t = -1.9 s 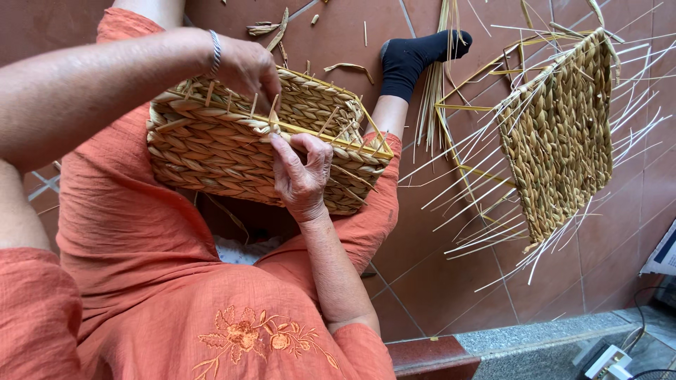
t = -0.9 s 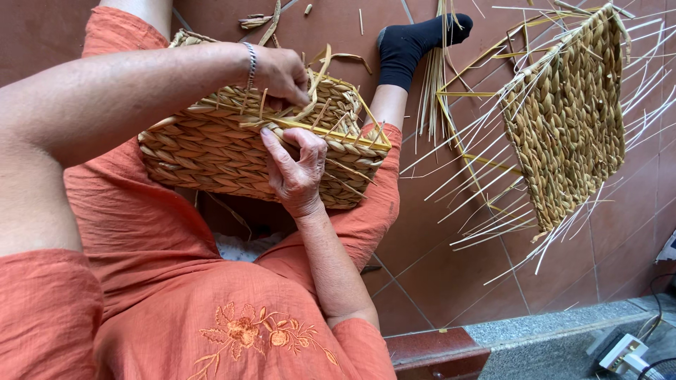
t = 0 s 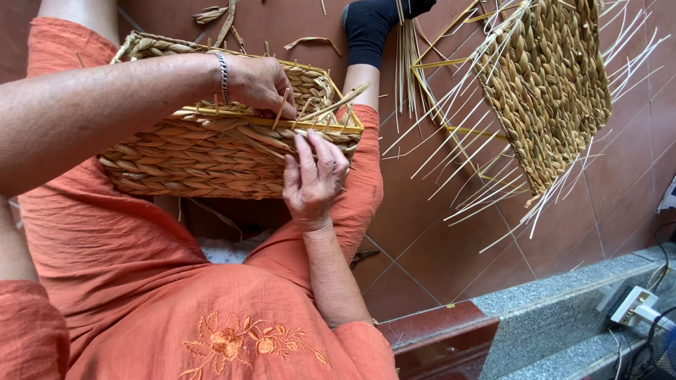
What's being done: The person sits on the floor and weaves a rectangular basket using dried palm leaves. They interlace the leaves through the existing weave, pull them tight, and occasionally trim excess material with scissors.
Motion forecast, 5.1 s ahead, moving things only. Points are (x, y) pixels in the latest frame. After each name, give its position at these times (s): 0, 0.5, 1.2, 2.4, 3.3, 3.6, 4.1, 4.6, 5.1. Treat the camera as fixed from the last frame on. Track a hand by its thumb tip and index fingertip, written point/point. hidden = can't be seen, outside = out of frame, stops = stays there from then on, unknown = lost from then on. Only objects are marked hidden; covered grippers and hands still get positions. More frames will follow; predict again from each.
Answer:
rectangular woven basket: (232, 129) (228, 137) (224, 142) (228, 138) (220, 143) (213, 141) (219, 137) (221, 136) (218, 144)
short dried leaf strands: (322, 110) (267, 144) (269, 135) (287, 153) (294, 134) (296, 144) (286, 150) (299, 147) (295, 145)
left hand: (293, 121)/(288, 117) (279, 142)/(272, 131) (249, 125)/(253, 112) (247, 116)/(241, 111) (255, 142)/(284, 119) (283, 135)/(277, 117) (265, 116)/(262, 123) (277, 119)/(284, 108) (273, 152)/(293, 133)
right hand: (286, 154)/(294, 137) (288, 155)/(296, 139) (278, 150)/(295, 117) (329, 141)/(340, 148) (304, 150)/(310, 145) (310, 128)/(315, 126) (293, 135)/(310, 141) (308, 163)/(318, 154) (303, 155)/(306, 144)

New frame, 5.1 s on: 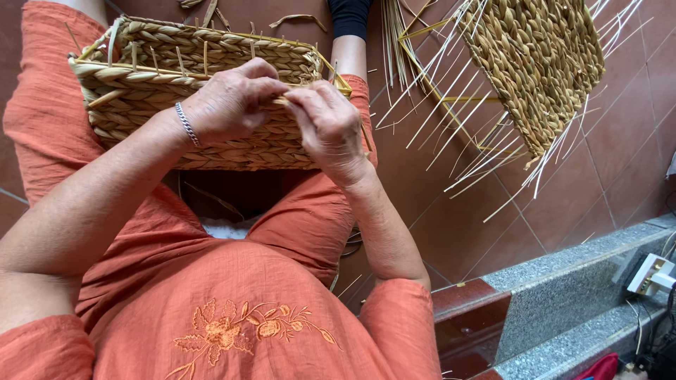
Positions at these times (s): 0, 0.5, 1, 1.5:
short dried leaf strands: (285, 99) (290, 98) (304, 107) (309, 112)
left hand: (266, 112)/(283, 91) (269, 101)/(269, 97) (270, 75)/(279, 59) (277, 94)/(296, 84)
right hand: (293, 105)/(295, 92) (295, 86)/(314, 88) (324, 105)/(335, 107) (316, 124)/(316, 110)

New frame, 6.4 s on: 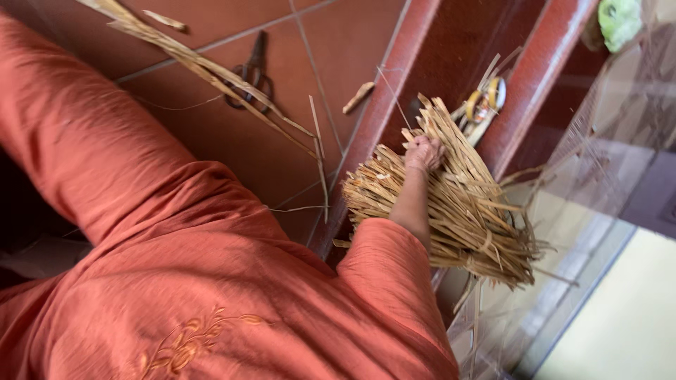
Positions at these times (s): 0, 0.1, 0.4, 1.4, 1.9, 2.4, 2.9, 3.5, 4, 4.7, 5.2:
long dried leaf strand: (414, 142) (405, 112) (270, 23) outside outside outside outside outside outside outside outside
right hand: (411, 135)/(419, 130) (402, 107)/(407, 104) outside outside outside outside outside outside outside outside outside

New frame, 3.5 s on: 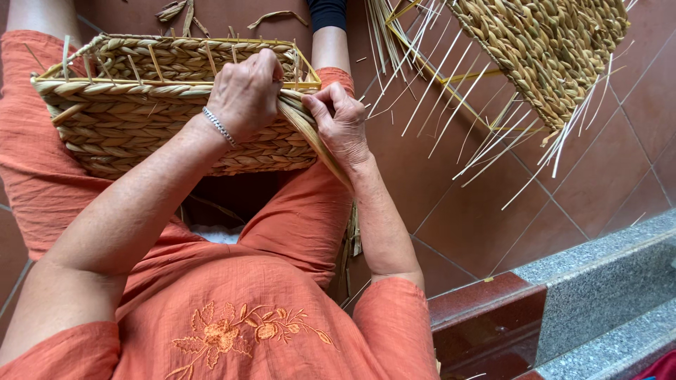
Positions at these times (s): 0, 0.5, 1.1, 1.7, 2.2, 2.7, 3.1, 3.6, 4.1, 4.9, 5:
rectangular woven basket: (180, 108) (178, 107) (178, 107) (178, 110) (175, 109) (184, 108) (183, 110) (188, 110) (184, 109) (200, 110) (200, 109)
short dried leaf strands: (296, 99) (318, 105) (315, 87) (311, 96) (307, 106) (320, 116) (323, 85) (314, 72) (320, 72) (303, 78) (298, 79)
long dried leaf strand: (322, 150) (315, 124) (328, 107) (388, 111) (316, 109) (359, 114) (354, 112) (364, 176) (362, 158) (371, 156) (370, 153)
left hand: (273, 76)/(271, 75) (281, 82)/(287, 70) (304, 89)/(299, 78) (300, 102)/(301, 92) (288, 73)/(282, 67) (285, 105)/(305, 88) (304, 94)/(299, 86) (297, 94)/(300, 78) (302, 98)/(305, 81) (301, 85)/(312, 85) (295, 87)/(313, 86)
right hand: (306, 94)/(315, 98) (311, 136)/(324, 127) (327, 78)/(329, 79) (309, 86)/(322, 84) (318, 97)/(324, 104) (330, 129)/(335, 115) (326, 113)/(338, 89) (307, 106)/(320, 90) (318, 82)/(323, 66) (312, 95)/(320, 83) (310, 96)/(317, 81)

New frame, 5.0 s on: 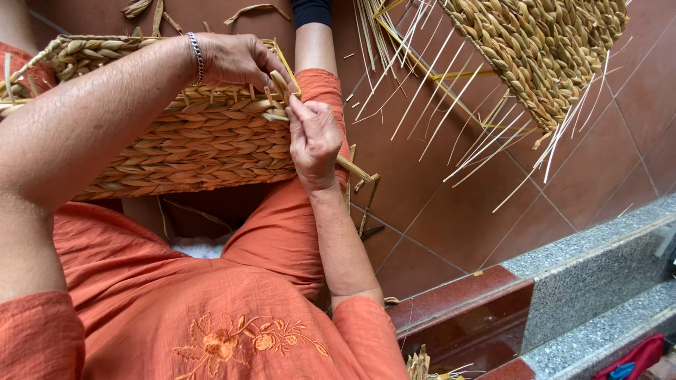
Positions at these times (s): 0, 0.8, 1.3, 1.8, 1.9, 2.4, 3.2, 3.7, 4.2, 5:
rectangular woven basket: (169, 125) (165, 122) (172, 124) (165, 124) (164, 124) (161, 120) (150, 116) (149, 117) (195, 146) (196, 162)
short dried leaf strands: (279, 82) (280, 92) (284, 75) (283, 69) (283, 68) (293, 67) (291, 76) (287, 70) (208, 163) (163, 141)
long dried leaf strand: (354, 169) (351, 173) (349, 171) (348, 168) (347, 168) (347, 168) (346, 172) (352, 174) (180, 301) (180, 301)
left hand: (275, 93)/(294, 92) (281, 99)/(290, 96) (289, 67)/(282, 74) (278, 78)/(269, 85) (281, 87)/(273, 90) (292, 87)/(283, 80) (266, 100)/(268, 100) (279, 96)/(274, 92) (139, 211)/(154, 188) (155, 163)/(162, 146)
right hand: (288, 109)/(294, 94) (273, 122)/(294, 99) (283, 119)/(289, 106) (278, 117)/(281, 98) (276, 115)/(282, 98) (279, 118)/(282, 99) (278, 121)/(292, 107) (283, 128)/(300, 105) (305, 159)/(348, 97) (207, 217)/(203, 196)

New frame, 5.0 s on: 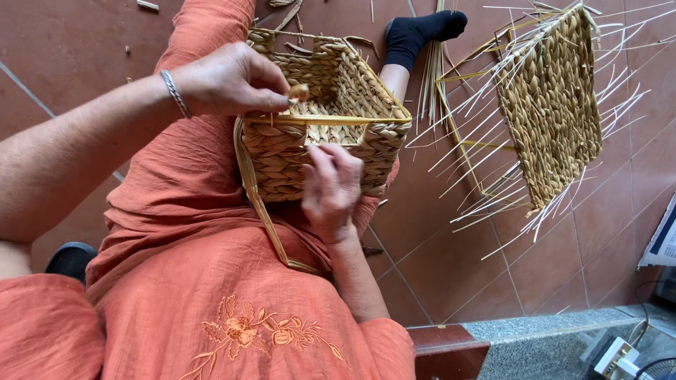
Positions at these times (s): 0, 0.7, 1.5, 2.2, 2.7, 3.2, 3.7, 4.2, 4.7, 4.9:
short dried leaf strands: (296, 95) (294, 133) (288, 122) (263, 114) (290, 146) (291, 145) (291, 154) stops
long dried leaf strand: (264, 216) (264, 216) (264, 216) (264, 216) (264, 216) (257, 173) (272, 132) (294, 136) (306, 140) (296, 131)
left hand: (284, 107)/(288, 99) (280, 137)/(279, 130) (280, 126)/(301, 99) (258, 122)/(278, 115) (269, 129)/(280, 123) (271, 111)/(274, 106) (260, 124)/(275, 125) (271, 149)/(283, 123) (276, 142)/(275, 126) (262, 141)/(272, 130)
right hand: (308, 163)/(320, 143) (287, 155)/(290, 138) (286, 136)/(293, 130) (253, 123)/(258, 111) (302, 157)/(322, 159) (251, 189)/(261, 173) (290, 144)/(275, 122) (305, 141)/(305, 131) (306, 145)/(315, 130) (298, 134)/(316, 134)

